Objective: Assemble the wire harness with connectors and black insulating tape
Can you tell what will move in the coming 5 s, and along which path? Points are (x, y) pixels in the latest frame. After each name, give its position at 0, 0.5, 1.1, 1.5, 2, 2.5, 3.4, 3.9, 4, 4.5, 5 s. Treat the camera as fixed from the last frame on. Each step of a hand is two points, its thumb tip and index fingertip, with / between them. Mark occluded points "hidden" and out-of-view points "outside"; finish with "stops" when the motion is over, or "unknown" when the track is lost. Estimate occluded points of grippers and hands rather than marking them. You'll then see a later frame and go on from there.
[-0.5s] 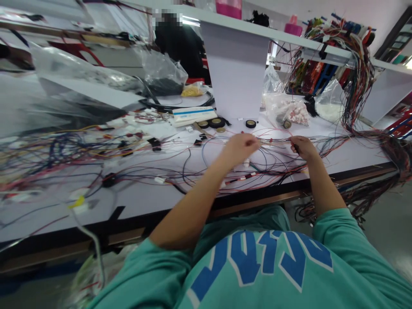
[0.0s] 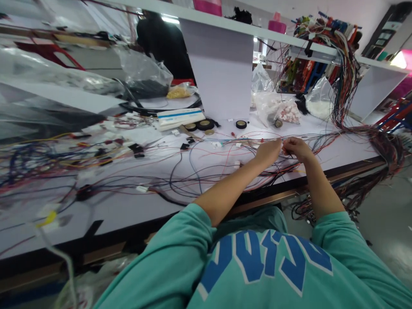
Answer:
thin red wire: (282, 144) (277, 148) (283, 142) (279, 138) (245, 141) (225, 152) (183, 168) (148, 176) (145, 180) (158, 190) (163, 193)
black connector with harness wires: (84, 192) (84, 192) (84, 192) (84, 192) hidden hidden (93, 183) (128, 181) (132, 183) (137, 184) (146, 183)
left hand: (277, 148)/(278, 144) (277, 149)/(277, 152) (279, 145)/(278, 145) (261, 144)/(261, 146) (158, 129)/(159, 132) (131, 146)/(136, 146) (96, 194)/(102, 186) (134, 199)/(135, 170) (138, 200)/(145, 171) (127, 204)/(154, 170) (137, 203)/(161, 170)
right hand: (280, 146)/(284, 145) (279, 152)/(279, 150) (281, 143)/(283, 147) (293, 137)/(295, 139) (310, 134)/(312, 135) (289, 123)/(292, 118) (188, 167)/(183, 171) (150, 176)/(155, 186) (148, 179)/(152, 191) (157, 189)/(173, 196) (165, 190)/(181, 202)

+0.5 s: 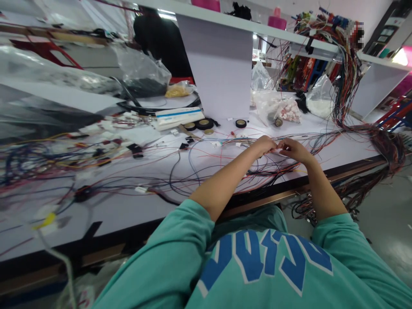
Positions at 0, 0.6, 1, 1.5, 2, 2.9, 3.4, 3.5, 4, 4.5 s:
thin red wire: (277, 148) (283, 141) (279, 137) (245, 140) (224, 152) (181, 169) (145, 178) (141, 183) (155, 193) (161, 195)
black connector with harness wires: (82, 194) (82, 194) (82, 194) hidden hidden (91, 184) (125, 183) (129, 185) (134, 186) (143, 185)
left hand: (277, 148)/(277, 151) (279, 144)/(278, 144) (260, 143)/(261, 145) (156, 129)/(157, 132) (128, 147)/(134, 146) (95, 195)/(100, 186) (131, 201)/(132, 171) (135, 202)/(142, 172) (123, 207)/(151, 171) (134, 205)/(159, 171)
right hand: (279, 152)/(280, 149) (281, 142)/(283, 146) (293, 136)/(296, 138) (310, 133)/(313, 134) (289, 121)/(292, 117) (186, 168)/(182, 172) (147, 178)/(152, 188) (145, 182)/(149, 193) (154, 192)/(171, 198) (163, 192)/(179, 204)

